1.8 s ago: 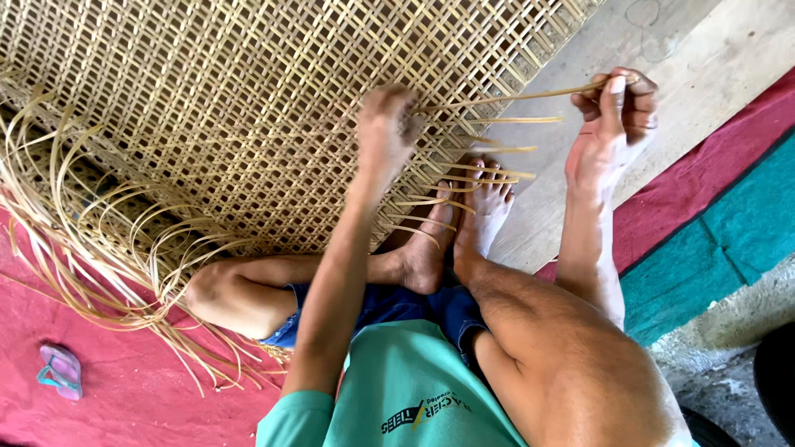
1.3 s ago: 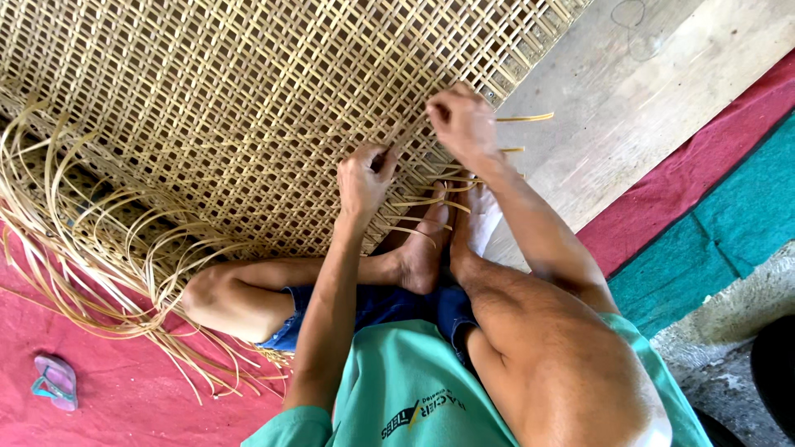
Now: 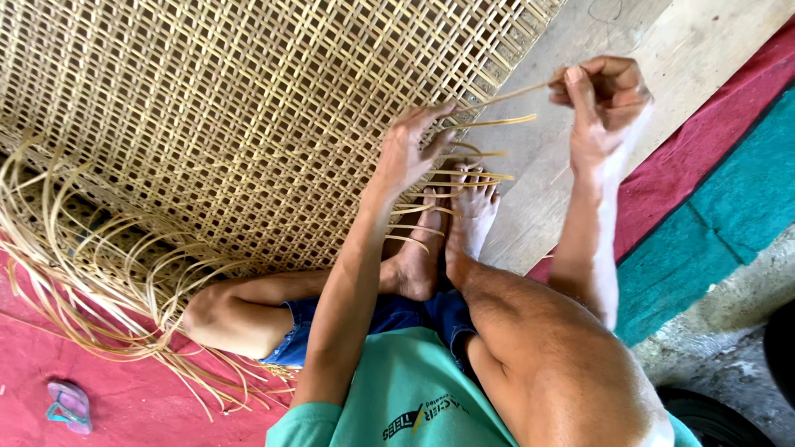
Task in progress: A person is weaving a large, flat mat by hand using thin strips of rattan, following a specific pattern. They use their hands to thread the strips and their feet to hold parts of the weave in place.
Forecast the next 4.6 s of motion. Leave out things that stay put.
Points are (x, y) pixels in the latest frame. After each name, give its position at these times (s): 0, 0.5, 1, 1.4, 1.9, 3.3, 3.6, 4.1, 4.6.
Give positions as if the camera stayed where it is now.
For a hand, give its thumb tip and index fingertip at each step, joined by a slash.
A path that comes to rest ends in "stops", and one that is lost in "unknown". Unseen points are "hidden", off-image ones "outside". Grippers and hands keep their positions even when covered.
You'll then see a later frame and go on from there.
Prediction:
thin rattan strip: (503, 97) (411, 144) (417, 133) (452, 114) (467, 125) (449, 131) (458, 127) (506, 98) (494, 116)
left hand: (441, 130)/(442, 104) (403, 171)/(405, 169) (410, 150)/(409, 147) (424, 124)/(416, 120) (450, 144)/(450, 143) (444, 141)/(445, 140) (444, 130)/(448, 130) (440, 128)/(436, 109) (454, 163)/(432, 123)
right hand: (567, 68)/(578, 67) (434, 117)/(434, 116) (433, 117)/(437, 111) (488, 105)/(493, 107) (491, 93)/(492, 96) (456, 118)/(464, 115) (465, 101)/(472, 96) (570, 77)/(577, 76) (565, 84)/(561, 67)

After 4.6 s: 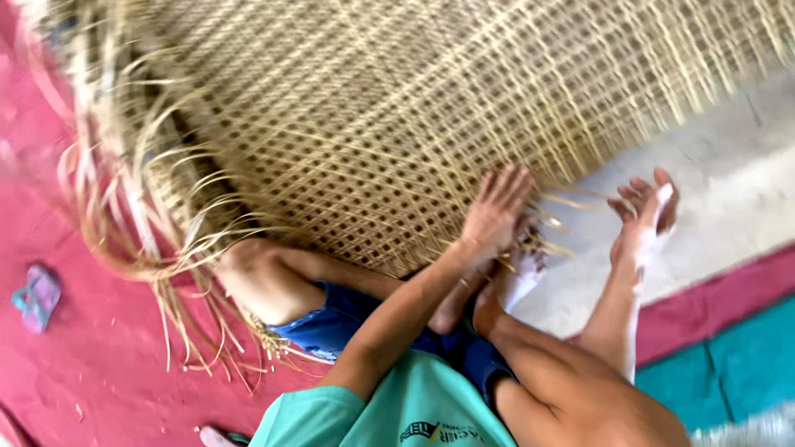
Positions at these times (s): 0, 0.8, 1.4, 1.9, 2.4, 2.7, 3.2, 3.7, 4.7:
thin rattan strip: (584, 192) (547, 194) stops
thin rattan strip: hidden hidden (226, 94) (229, 81) (306, 68) (284, 109) (252, 95) (209, 99) (186, 91)
left hand: (535, 217)/(531, 176) (252, 127)/(249, 116) (240, 128)/(243, 120) (230, 105)/(212, 79) (167, 98)/(121, 85) (281, 91)/(255, 76) (257, 105)/(261, 104) (217, 114)/(222, 113) (185, 113)/(185, 113)
right hand: (664, 191)/(659, 177) (628, 164)/(632, 150) (233, 83)/(228, 72) (252, 79)/(249, 76) (385, 63)/(380, 63) (293, 90)/(292, 84) (253, 98)/(254, 85) (204, 92)/(211, 90) (183, 90)/(197, 94)

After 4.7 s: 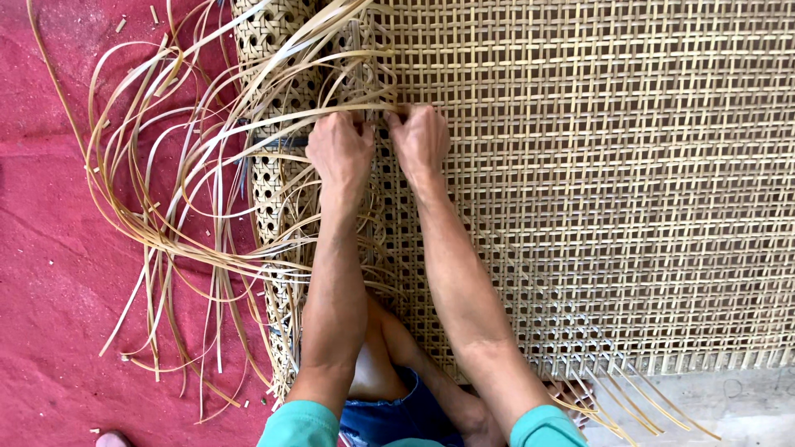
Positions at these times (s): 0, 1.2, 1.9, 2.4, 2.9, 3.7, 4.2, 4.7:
thin rattan strip: (383, 112) (406, 138) (406, 134) (395, 136) (450, 167) (411, 147) (419, 143) (414, 147)
left hand: (361, 129)/(356, 126) (392, 146)/(395, 147) (389, 139)/(393, 139) (351, 134)/(351, 136) (425, 135)/(440, 134) (396, 158)/(402, 153) (400, 150)/(410, 150) (390, 151)/(400, 149)
right hand: (387, 114)/(394, 124) (424, 139)/(426, 140) (416, 137)/(419, 138) (436, 140)/(440, 141) (466, 177)/(469, 177) (423, 156)/(424, 166) (427, 155)/(430, 154) (424, 157)/(429, 154)

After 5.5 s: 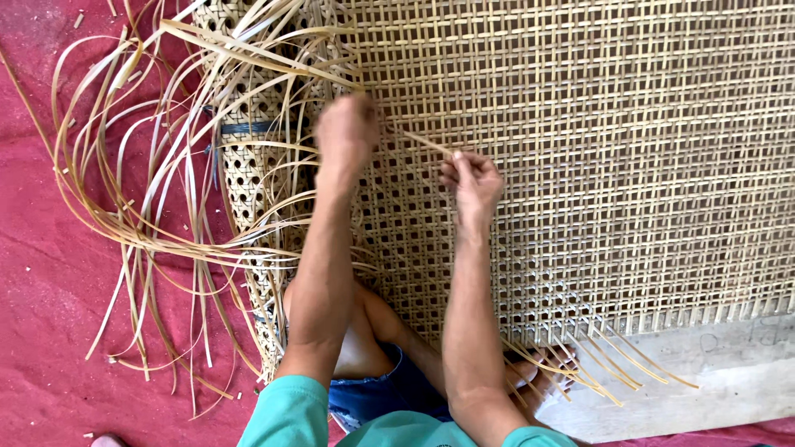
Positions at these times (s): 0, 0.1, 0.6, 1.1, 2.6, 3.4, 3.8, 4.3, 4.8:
thin rattan strip: (422, 142) (423, 143) (417, 140) (402, 118) (529, 229) (580, 267) (518, 251) (439, 167) (376, 85)
left hand: (368, 113)/(376, 113) (347, 106)/(352, 104) (340, 77)/(338, 74) (370, 97)/(370, 91) (353, 98)/(357, 84) (529, 226)/(516, 224) (394, 187)/(395, 198) (432, 189)/(435, 186) (376, 158)/(385, 160)
right hand: (452, 155)/(458, 154) (461, 164)/(467, 165) (438, 154)/(440, 138) (421, 143)/(417, 124) (715, 338)/(712, 336) outside (660, 321)/(670, 316) (452, 156)/(457, 157) (417, 153)/(419, 150)

